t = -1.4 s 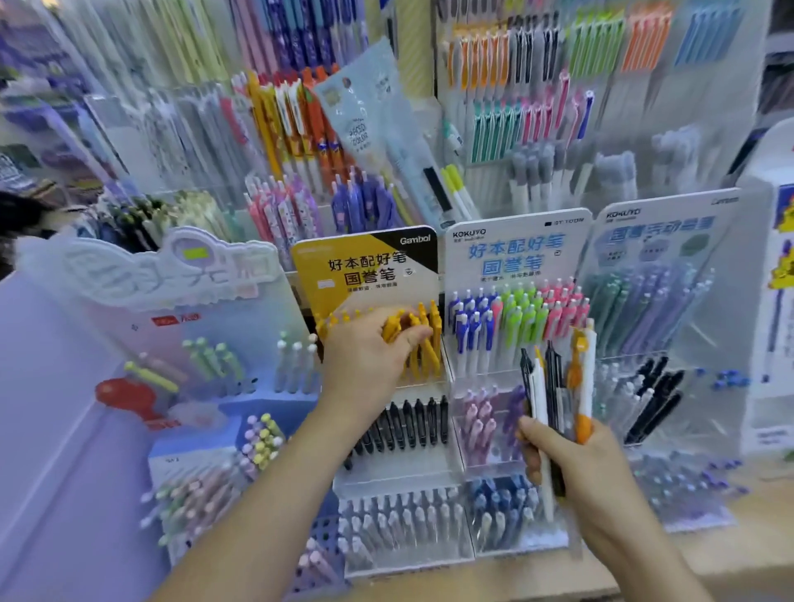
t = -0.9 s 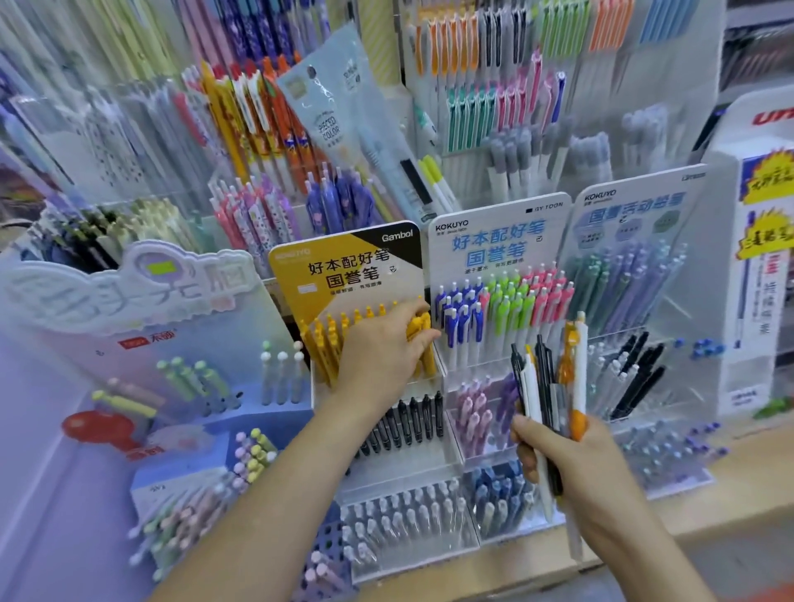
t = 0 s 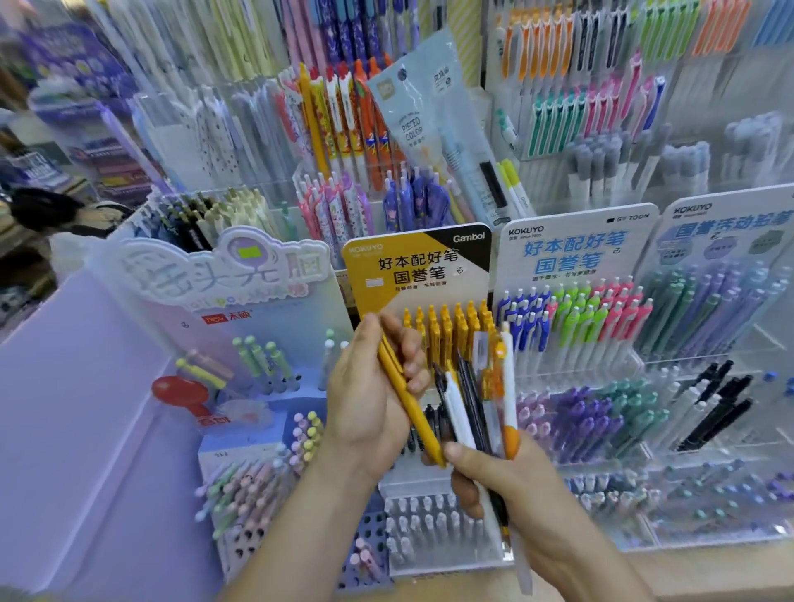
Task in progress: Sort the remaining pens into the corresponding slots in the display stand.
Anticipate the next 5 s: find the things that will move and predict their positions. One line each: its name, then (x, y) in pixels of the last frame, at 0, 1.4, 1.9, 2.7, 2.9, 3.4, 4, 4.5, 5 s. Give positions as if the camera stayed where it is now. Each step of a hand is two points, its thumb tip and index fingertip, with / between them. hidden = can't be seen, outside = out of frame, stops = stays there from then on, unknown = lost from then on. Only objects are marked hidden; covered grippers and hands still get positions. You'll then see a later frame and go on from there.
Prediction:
bunch of assorted pens: (484, 416) (491, 418) (473, 420) (492, 418) (520, 416) (518, 428) (491, 428) (479, 431) (499, 442)
yellow pen: (408, 400) (375, 356) stops
black pen: hidden (461, 404) (440, 425) (402, 409) (374, 415) (385, 435) (391, 444) stops
white pen: (465, 441) (477, 435) (462, 444) (471, 441) (499, 440) (495, 448) (471, 466) (456, 472) (427, 440)
yellow pen: hidden hidden hidden hidden (509, 409) (505, 427) (473, 421) (459, 435) (478, 452)
black pen: hidden hidden hidden (487, 411) (518, 416) (514, 428) (485, 428) (471, 430) (489, 441)
white and orange pen: (507, 391) (519, 391) (501, 394) (512, 394) (545, 396) (540, 405) (512, 408) (499, 412) (516, 423)
left hand: (378, 310)/(404, 328) (376, 344)/(376, 322) (376, 342)/(373, 320) (382, 380)/(375, 363) (369, 391)/(365, 370) (387, 429)/(391, 406) (397, 422)/(402, 416) (441, 413)/(437, 402) (401, 406)/(403, 390)
right hand: (436, 456)/(437, 459) (450, 428)/(451, 433) (440, 436)/(429, 431) (448, 433)/(446, 439) (479, 423)/(480, 443) (474, 431)/(477, 450) (443, 438)/(456, 460) (433, 444)/(432, 465) (459, 456)/(459, 488)

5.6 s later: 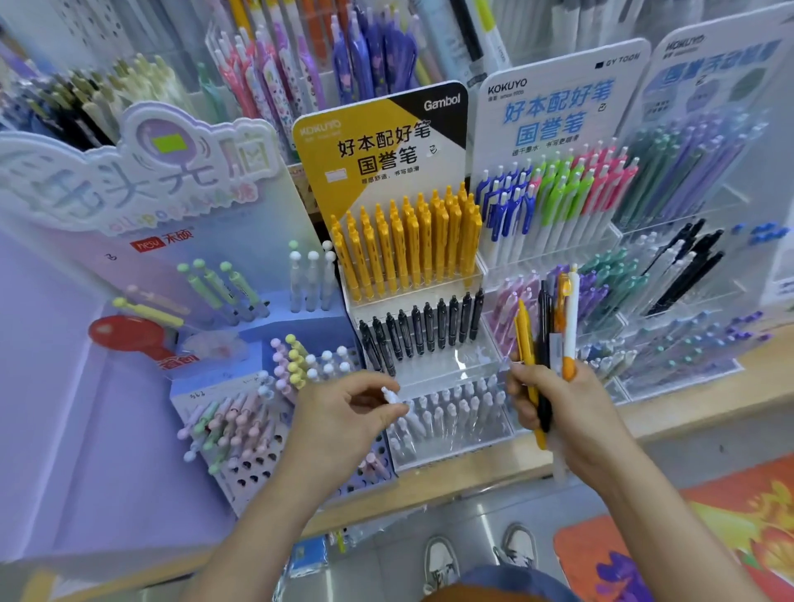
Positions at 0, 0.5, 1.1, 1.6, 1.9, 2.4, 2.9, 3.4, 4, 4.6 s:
bunch of assorted pens: (550, 348) (551, 379) (546, 398) (540, 401) (534, 394) (517, 374) (563, 341) (575, 332) (578, 325) (573, 324)
white pen: (399, 416) (413, 434) (412, 435) hidden hidden hidden hidden hidden hidden hidden
yellow pen: (530, 370) (534, 402) (534, 425) (524, 432) (518, 432) (503, 424) (443, 228) (474, 212) (481, 218) (498, 202)
black pen: (543, 351) (547, 379) (539, 399) (541, 394) (534, 387) (515, 374) (559, 348) (571, 338) (576, 330) (569, 326)
translucent gray-capped pen: hidden hidden hidden (519, 366) (509, 361) (482, 354) (539, 321) (550, 312) (543, 320) (528, 308)
white and orange pen: (571, 325) (573, 352) (566, 374) (563, 376) (556, 371) (535, 351) (588, 319) (599, 311) (607, 303) (600, 299)
left hand: (402, 407)/(402, 390) (422, 437)/(421, 416) (436, 443)/(432, 437) (426, 441)/(422, 429) (428, 444)/(426, 426) (453, 365)/(456, 332) (412, 234)/(411, 201) (454, 219)/(461, 188) (471, 228)/(468, 200) (517, 243)/(507, 231)
right hand: (509, 367)/(510, 375) (511, 390)/(514, 400) (504, 408)/(494, 405) (502, 408)/(478, 406) (496, 405)/(468, 410) (486, 399)/(450, 410) (520, 350)/(505, 368) (534, 344)/(515, 356) (539, 334)/(537, 363) (532, 334)/(532, 355)

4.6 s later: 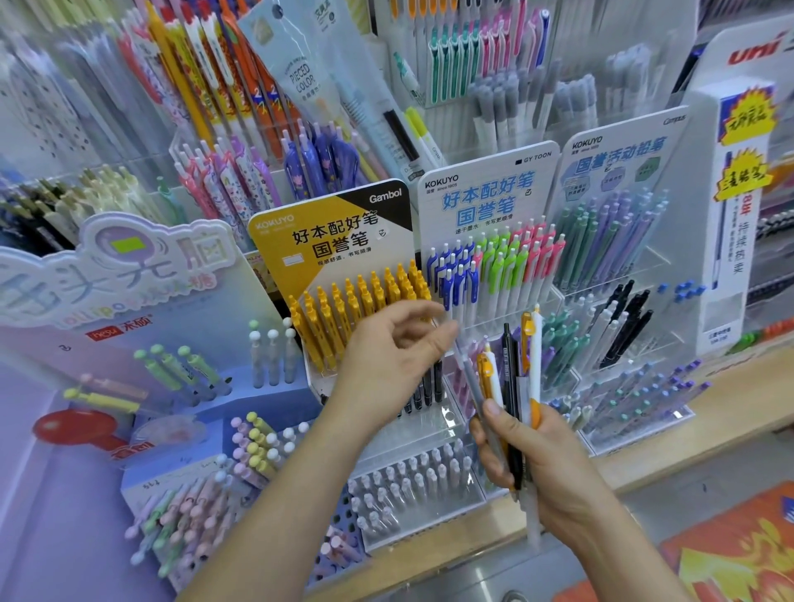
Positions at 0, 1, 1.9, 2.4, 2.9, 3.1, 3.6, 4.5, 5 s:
bunch of assorted pens: (514, 395) (527, 405) (494, 402) (486, 406) (476, 420) (478, 420) (476, 429) outside outside
black pen: (510, 397) (480, 381) (345, 411) (360, 418) (359, 420) (359, 422) hidden hidden hidden
translucent gray-capped pen: (471, 382) (396, 335) (316, 396) hidden hidden hidden (397, 389) outside outside
white and orange pen: (493, 385) hidden (478, 394) (466, 407) (455, 425) (455, 425) (445, 432) outside outside
white and orange pen: (535, 370) (529, 376) (499, 377) (492, 383) (491, 390) (492, 390) (483, 392) outside outside
translucent red-capped pen: hidden hidden hidden hidden (469, 421) (470, 420) (468, 442) outside outside
left hand: (454, 322)/(447, 309) (455, 330)/(460, 329) (341, 397)/(349, 380) (357, 406)/(368, 386) (354, 395)/(355, 392) (363, 394)/(365, 378) (458, 383)/(455, 395) outside outside
right hand: (477, 407)/(479, 427) (487, 410)/(481, 436) (460, 414)/(461, 424) (457, 423)/(446, 435) (444, 437)/(417, 429) (442, 431)/(416, 429) (446, 443)/(421, 443) outside outside

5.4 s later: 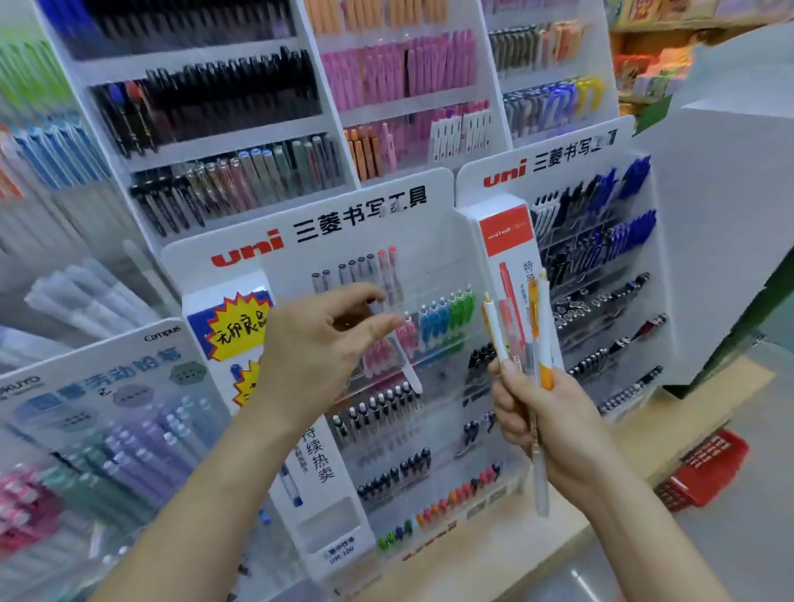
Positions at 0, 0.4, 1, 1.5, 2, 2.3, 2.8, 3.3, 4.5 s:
bunch of assorted pens: (524, 354) (496, 286) (437, 247) (410, 264) (398, 280) (403, 290) (419, 304) (448, 305) (425, 337)
translucent gray-capped pen: (397, 348) (386, 285) (309, 269) (320, 290) (314, 296) stops
white and orange pen: (499, 341) (486, 276) (432, 239) (401, 262) (384, 279) (380, 284) (359, 288) (319, 280) (346, 359)
white and orange pen: (543, 333) (502, 268) (442, 225) (415, 237) (405, 249) (409, 260) (420, 281) (452, 280) (422, 315)
translucent red-capped pen: (516, 348) (483, 304) (435, 242) (402, 261) (389, 277) (385, 281) (397, 303) (428, 301) (410, 336)
translucent gray-capped pen: hidden hidden (483, 320) (457, 329) (440, 344) (437, 355) (450, 365) (466, 362) (461, 389)
left hand: (401, 317)/(390, 292) (333, 241)/(334, 234) (296, 245)/(284, 221) (321, 274)/(313, 266) (325, 291)/(311, 257) (353, 236)/(351, 238) (341, 263)/(336, 249) (313, 258)/(294, 261) (363, 351)/(355, 331)
right hand: (498, 368)/(487, 378) (485, 298)/(464, 324) (427, 262)/(418, 290) (398, 282)/(379, 304) (380, 293)/(355, 316) (373, 299)/(350, 325) (389, 322)/(386, 355) (419, 319)/(407, 339) (415, 331)/(379, 350)

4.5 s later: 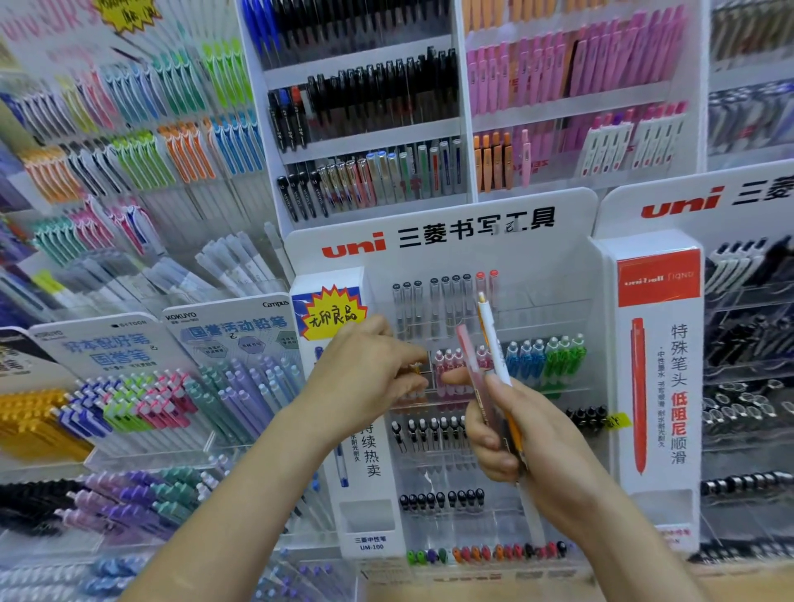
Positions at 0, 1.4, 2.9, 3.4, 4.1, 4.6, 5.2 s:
bunch of assorted pens: (494, 385) (507, 343) (500, 339) (514, 382) hidden hidden hidden
white and orange pen: (498, 360) (409, 315) (422, 373) (421, 377) (430, 375) (430, 375) hidden
translucent red-capped pen: (478, 379) (499, 332) (490, 327) (506, 350) (461, 329) (608, 215) (594, 255)
translucent gray-capped pen: (516, 459) (517, 352) (513, 348) (525, 419) (531, 434) (656, 333) (626, 307)
left hand: (433, 372)/(434, 348) (379, 289)/(388, 243) (436, 364)/(440, 338) (438, 376)/(442, 351) (421, 267)/(420, 246) (510, 198)/(507, 157) (517, 252)/(520, 219)
right hand: (483, 375)/(440, 381) (481, 354)/(479, 351) (478, 342)/(475, 359) (484, 356)/(443, 353) (501, 365)/(462, 390) (640, 280)/(619, 285) (634, 270)/(604, 252)

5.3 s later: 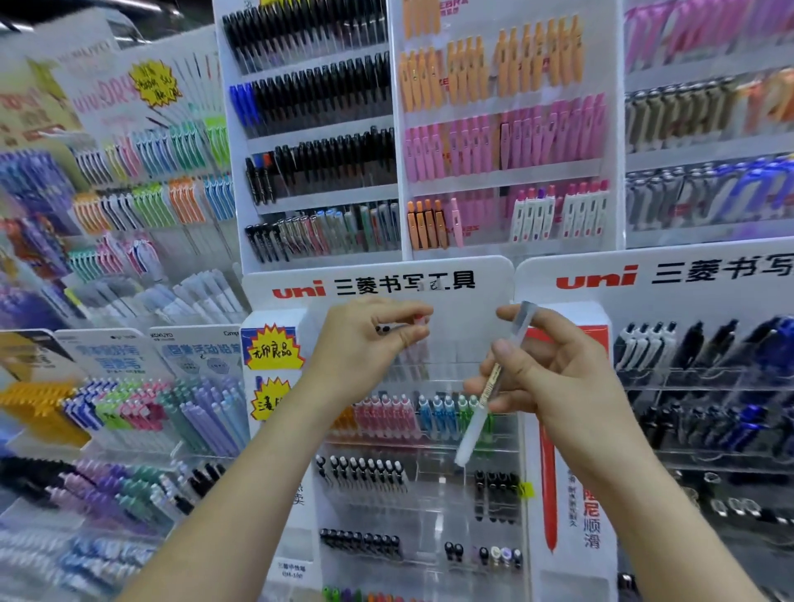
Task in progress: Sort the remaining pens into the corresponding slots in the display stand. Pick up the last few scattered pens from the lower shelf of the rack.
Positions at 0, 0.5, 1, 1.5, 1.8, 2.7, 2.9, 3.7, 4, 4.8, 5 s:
translucent red-capped pen: (422, 341) (421, 350) (406, 350) stops
translucent gray-capped pen: (494, 382) (485, 391) (476, 403) (393, 399) (250, 330) (293, 346) (293, 348) (301, 352) (303, 355) stops
left hand: (422, 327)/(429, 302) (426, 331)/(433, 314) (424, 329)/(424, 297) (354, 358)/(353, 334) (235, 302)/(223, 279) (305, 327)/(309, 308) (309, 330)/(304, 316) (319, 335)/(320, 321) (322, 348)/(316, 334) (292, 437)/(313, 422) (376, 589)/(390, 592)
right hand: (494, 345)/(491, 311) (473, 352)/(485, 298) (471, 366)/(486, 308) (436, 441)/(426, 436) (427, 433)/(415, 435) (398, 368)/(395, 328) (399, 369)/(393, 324) (385, 370)/(375, 330) (354, 376)/(343, 334) (429, 529)/(393, 519) outside

